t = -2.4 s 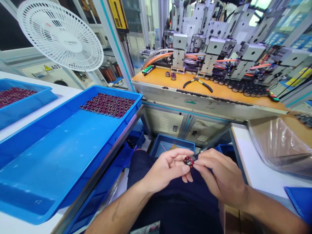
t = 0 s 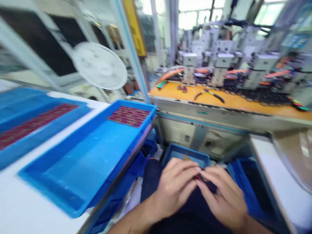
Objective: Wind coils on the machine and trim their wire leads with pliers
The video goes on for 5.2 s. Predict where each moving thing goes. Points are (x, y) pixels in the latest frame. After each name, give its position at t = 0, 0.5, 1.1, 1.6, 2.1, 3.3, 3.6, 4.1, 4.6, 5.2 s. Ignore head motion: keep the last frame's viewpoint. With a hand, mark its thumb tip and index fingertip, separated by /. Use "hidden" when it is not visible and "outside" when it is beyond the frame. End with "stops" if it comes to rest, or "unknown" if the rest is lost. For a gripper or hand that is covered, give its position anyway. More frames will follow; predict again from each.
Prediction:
small stator coil with red windings: (199, 177) (196, 177) (191, 177) (172, 158) (169, 158) (179, 163) (179, 164) (180, 167) stops
pliers with black and yellow-green handles: (208, 93) (208, 93) (208, 93) (208, 93) (215, 96) (197, 186) (197, 186) (199, 181) (204, 191) (200, 189)

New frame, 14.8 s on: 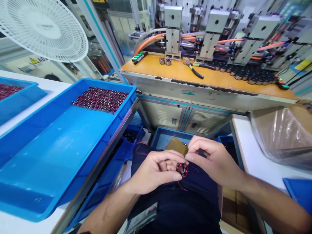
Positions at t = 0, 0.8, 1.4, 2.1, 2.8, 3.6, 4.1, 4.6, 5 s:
small stator coil with red windings: (182, 170) (182, 168) (179, 168) (180, 168) (184, 161) (180, 172) (178, 178) (175, 167) (182, 165)
left hand: (183, 180)/(186, 165) (182, 180)/(186, 160) (178, 183)/(184, 164) (180, 181)/(186, 163) (182, 169)/(184, 159) (177, 184)/(185, 165) (163, 180)/(179, 168) (172, 193)/(164, 168) (179, 167)/(185, 162)
right hand: (185, 155)/(191, 162) (189, 166)/(190, 175) (198, 167)/(193, 161) (191, 170)/(187, 171) (194, 162)/(191, 167) unknown

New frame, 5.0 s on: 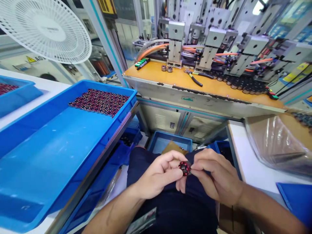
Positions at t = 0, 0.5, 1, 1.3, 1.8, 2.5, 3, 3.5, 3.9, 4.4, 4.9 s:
small stator coil with red windings: (185, 168) (183, 166) (182, 160) (181, 164) (180, 161) (185, 158) (182, 159) (176, 156) (180, 160) (164, 148) (152, 146)
left hand: (182, 170)/(187, 166) (174, 180)/(168, 164) (181, 170)/(179, 160) (184, 172)/(172, 164) (181, 173)/(178, 161) (189, 173)/(186, 152) (184, 167)/(189, 155) (177, 163)/(183, 156) (180, 168)/(187, 162) (164, 153)/(168, 149) (153, 152)/(155, 147)
right hand: (195, 166)/(192, 170) (197, 161)/(193, 166) (197, 162)/(193, 165) (194, 162)/(193, 166) (180, 170)/(184, 171) (190, 161)/(189, 156) (189, 165)/(188, 166) (210, 161)/(208, 159) (191, 161)/(188, 168) (192, 84)/(196, 76) (191, 85)/(197, 81)

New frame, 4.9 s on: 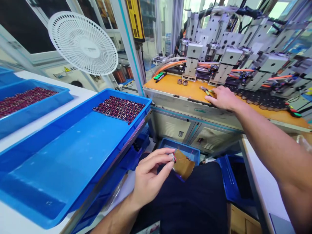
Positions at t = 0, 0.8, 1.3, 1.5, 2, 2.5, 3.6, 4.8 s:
small stator coil with red windings: (172, 158) (190, 168) (190, 169) (189, 169) (189, 168) (189, 169) (187, 170) (152, 172)
pliers with black and yellow-green handles: (209, 92) (208, 196) (207, 192) (207, 191) (204, 184) (209, 185) (204, 189) hidden
left hand: (172, 164)/(176, 160) (188, 176)/(196, 172) (188, 178)/(195, 173) (188, 177)/(195, 172) (187, 177)/(194, 171) (188, 177)/(182, 165) (184, 179)/(181, 165) (151, 169)/(155, 165)
right hand: (206, 98)/(212, 94) (207, 213)/(198, 182) (205, 209)/(198, 181) (204, 206)/(197, 182) (205, 198)/(194, 175) (212, 203)/(204, 179) (210, 213)/(199, 184) unknown

